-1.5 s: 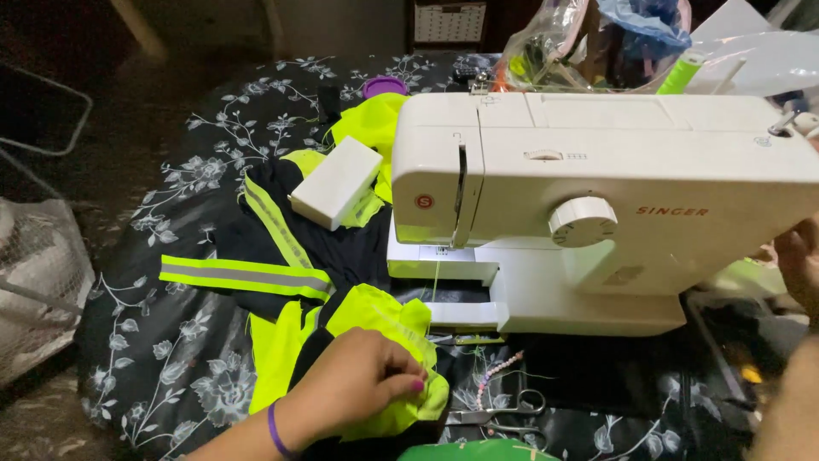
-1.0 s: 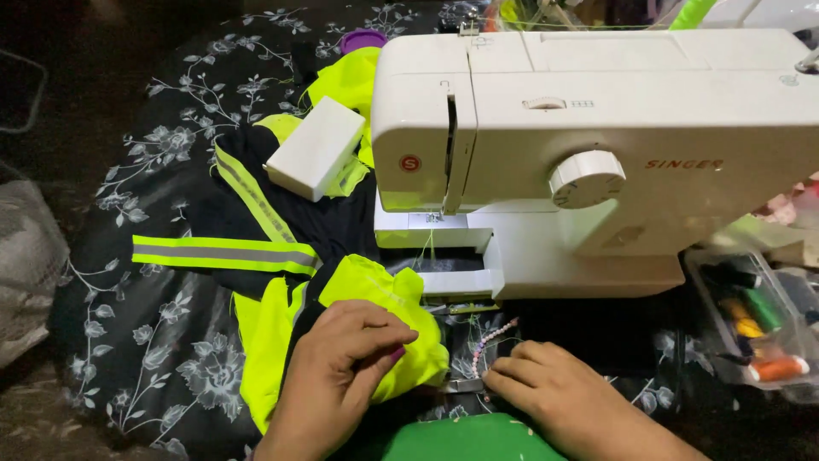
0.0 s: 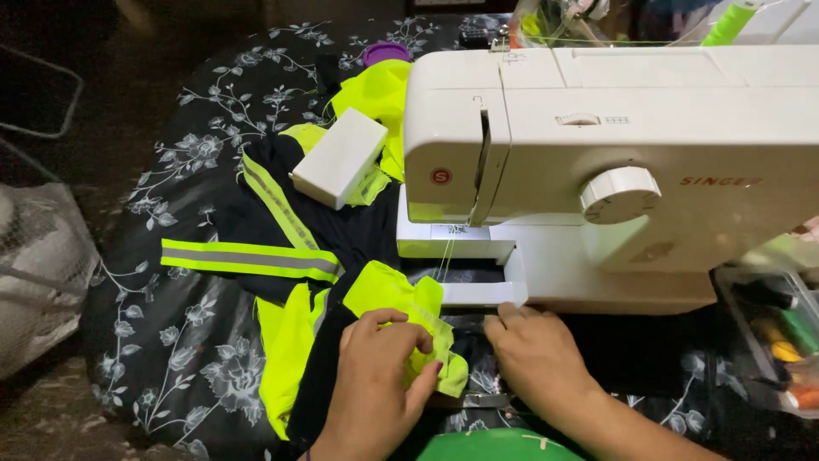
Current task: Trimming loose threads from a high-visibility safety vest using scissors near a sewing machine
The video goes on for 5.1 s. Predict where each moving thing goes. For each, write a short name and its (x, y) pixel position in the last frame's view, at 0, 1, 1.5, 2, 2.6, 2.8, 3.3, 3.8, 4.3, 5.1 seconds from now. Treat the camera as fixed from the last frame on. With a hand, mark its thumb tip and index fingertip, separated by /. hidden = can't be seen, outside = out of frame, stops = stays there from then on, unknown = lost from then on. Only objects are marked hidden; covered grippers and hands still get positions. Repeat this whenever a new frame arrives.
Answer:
neon yellow and black safety vest: (348, 288) (341, 293) (333, 296) (334, 296) (341, 292) (340, 296) (342, 302) (335, 301) (328, 310) (320, 320)
small yellow thread snips: hidden (468, 346) (458, 355) (468, 353) (482, 373) (464, 389) (484, 357) (459, 358) (445, 383) (467, 363)
left hand: (433, 368)/(428, 354) (429, 371)/(440, 331) (431, 372)/(449, 335) (437, 373)/(442, 327) (409, 367)/(400, 337) (400, 371)/(399, 369) (422, 403)/(443, 397) (401, 374)/(414, 363) (410, 374)/(420, 376) (413, 382)/(428, 391)
right hand: (502, 344)/(496, 335) (475, 357)/(466, 335) (460, 361)/(487, 355) (477, 355)/(479, 346) (453, 410)/(455, 356) (436, 394)/(432, 377) (448, 379)/(458, 397) (465, 370)/(454, 362) (449, 396)/(443, 377) (461, 390)/(450, 373)

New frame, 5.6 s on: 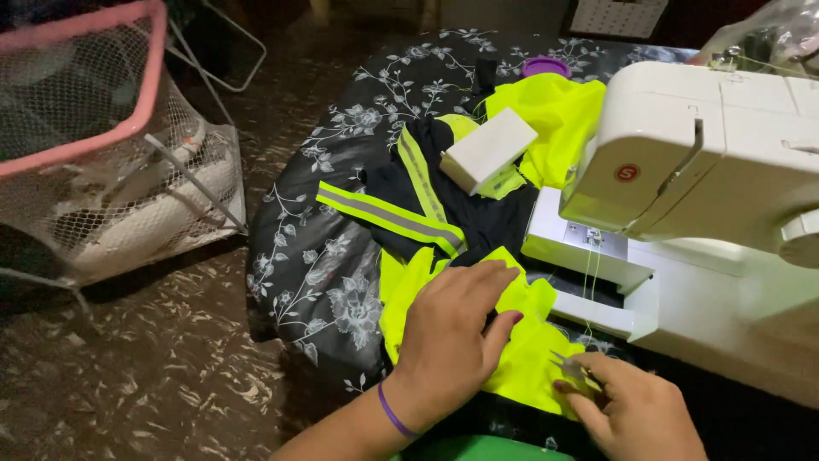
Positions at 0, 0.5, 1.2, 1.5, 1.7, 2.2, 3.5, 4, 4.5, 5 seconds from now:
small yellow thread snips: (576, 369) (595, 349) (575, 395) (558, 431) (565, 442) (564, 459) hidden hidden hidden (574, 405)
left hand: (516, 313)/(517, 277) (584, 410)/(553, 352) (493, 356)/(510, 359) (516, 374)/(511, 345) (517, 382)/(505, 378) (532, 410)/(524, 349) (526, 434)/(532, 367) (527, 434)/(538, 372) (524, 433)/(538, 372) (530, 442)/(535, 388)
right hand: (560, 394)/(573, 362) (563, 357)/(586, 382) (536, 411)/(541, 380) (530, 420)/(530, 402) (540, 424)/(539, 422) (543, 459)/(540, 449) (539, 404)/(551, 456) (542, 415)/(563, 457) (540, 414)/(558, 459) (574, 394)/(568, 403)

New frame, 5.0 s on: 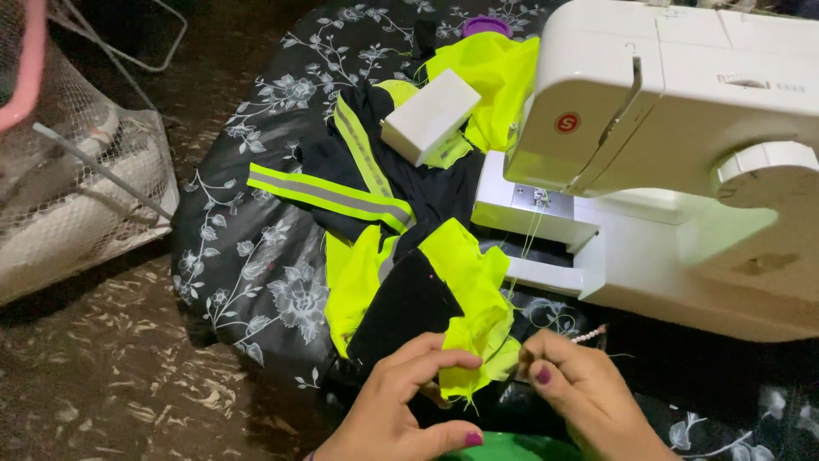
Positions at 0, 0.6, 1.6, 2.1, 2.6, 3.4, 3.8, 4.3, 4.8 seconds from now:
neon yellow and black safety vest: (417, 247) (418, 247) (416, 247) (421, 253) (422, 252) (434, 252) (441, 253) (436, 250) (426, 246)
small yellow thread snips: (525, 375) (548, 328) (500, 335) (467, 366) (497, 363) (572, 336) (549, 328) (563, 308) (511, 295)
left hand: (480, 423)/(484, 364) (477, 381)/(481, 373) (435, 336)/(444, 328) (441, 355)/(453, 354) (441, 360)/(451, 358) (347, 276)/(344, 248) (538, 357)/(518, 312) (477, 343)/(531, 329) (470, 316)/(488, 286)
right hand: (523, 364)/(519, 373) (515, 324)/(499, 321) (514, 350)/(504, 330) (466, 376)/(501, 378) (497, 371)/(509, 362) (528, 353)/(536, 323) (521, 334)/(516, 337) (522, 317)/(527, 334) (517, 304)/(513, 296)

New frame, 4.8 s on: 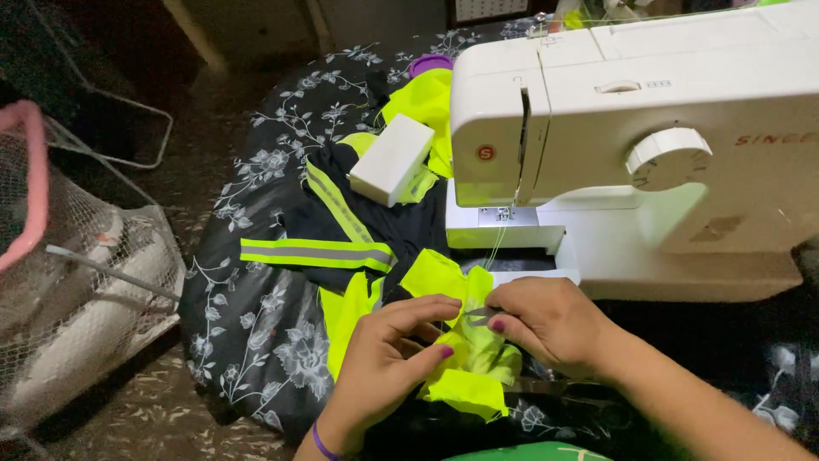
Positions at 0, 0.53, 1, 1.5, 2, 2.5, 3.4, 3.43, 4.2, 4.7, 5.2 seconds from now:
neon yellow and black safety vest: (399, 287) (393, 285) (388, 284) (385, 288) (386, 289) (394, 293) (406, 309) (406, 305) (407, 287) (396, 296) (391, 296)
small yellow thread snips: (486, 315) (466, 325) (459, 331) (447, 350) (453, 347) (484, 342) (535, 334) (535, 334) (535, 334) hidden hidden
left hand: (449, 344)/(460, 312) (438, 347)/(451, 316) (432, 368)/(446, 307) (424, 376)/(441, 302) (419, 381)/(434, 299) (452, 436)/(428, 352) (484, 348)/(479, 357) (484, 337)/(474, 353) (430, 331)/(426, 334) (385, 353)/(400, 345) (342, 311)/(357, 302)
right hand: (493, 322)/(493, 314) (473, 326)/(480, 327) (468, 334)/(480, 323) (452, 357)/(479, 344) (466, 345)/(483, 341) (487, 343)/(484, 332) (538, 400)/(533, 382) (542, 403)/(535, 378) (543, 426)/(556, 423) (467, 302)/(454, 268) (469, 279)/(461, 286)

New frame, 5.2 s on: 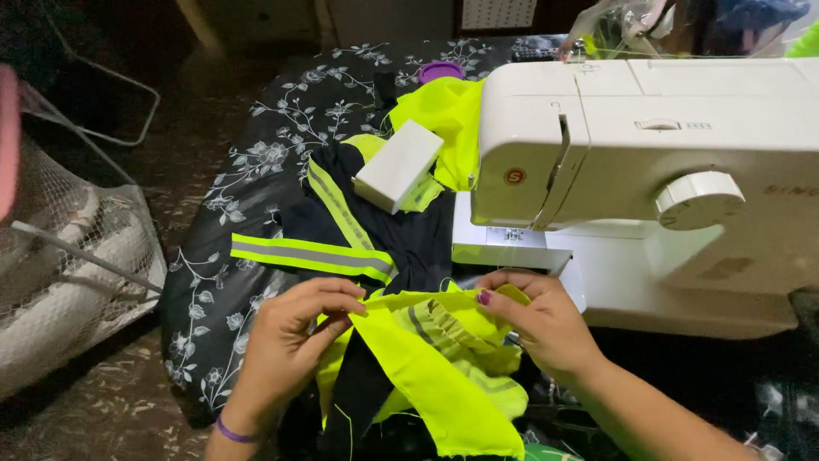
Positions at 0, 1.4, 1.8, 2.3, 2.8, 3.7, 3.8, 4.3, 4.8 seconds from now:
neon yellow and black safety vest: (399, 307) (414, 319) (412, 320) (409, 319) (411, 309) (418, 317) (419, 316) (422, 324) (409, 332)
left hand: (347, 319)/(365, 311) (421, 315)/(429, 295) (417, 329)/(431, 312) (423, 340)/(435, 323) (410, 294)/(422, 278) (378, 292)/(406, 275) (383, 302)/(406, 280) (389, 316)/(389, 305) (449, 417)/(453, 405)
right hand: (480, 295)/(470, 301) (514, 314)/(503, 318) (517, 304)/(503, 311) (529, 304)/(509, 309) (536, 342)/(539, 295) (590, 378)/(584, 356) (599, 373)/(589, 355) (623, 382)/(618, 370) outside/(563, 411)

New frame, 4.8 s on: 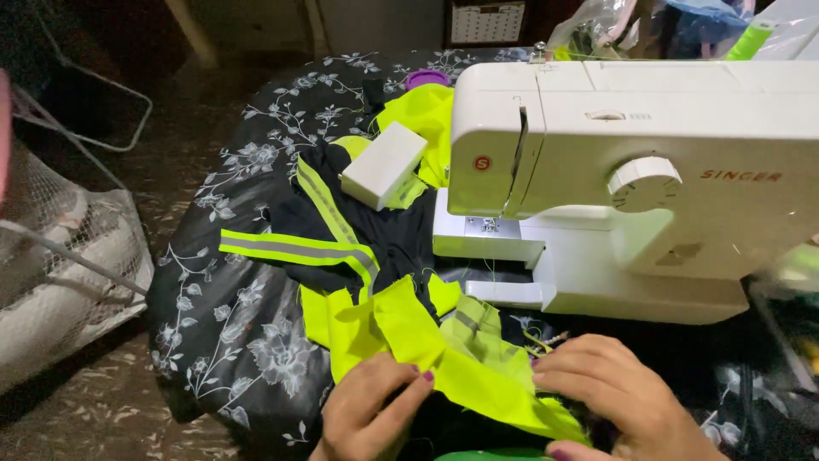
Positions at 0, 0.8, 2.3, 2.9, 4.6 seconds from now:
neon yellow and black safety vest: (390, 307) (395, 304) (406, 312) (407, 306) (400, 304)
left hand: (428, 386)/(431, 373) (413, 328)/(417, 312) outside/(491, 371) (475, 386)/(452, 306) (469, 368)/(457, 322)
right hand: (539, 445)/(534, 381) (460, 417)/(459, 415) (574, 406)/(560, 382) (534, 353)/(521, 332) (735, 438)/(757, 419)

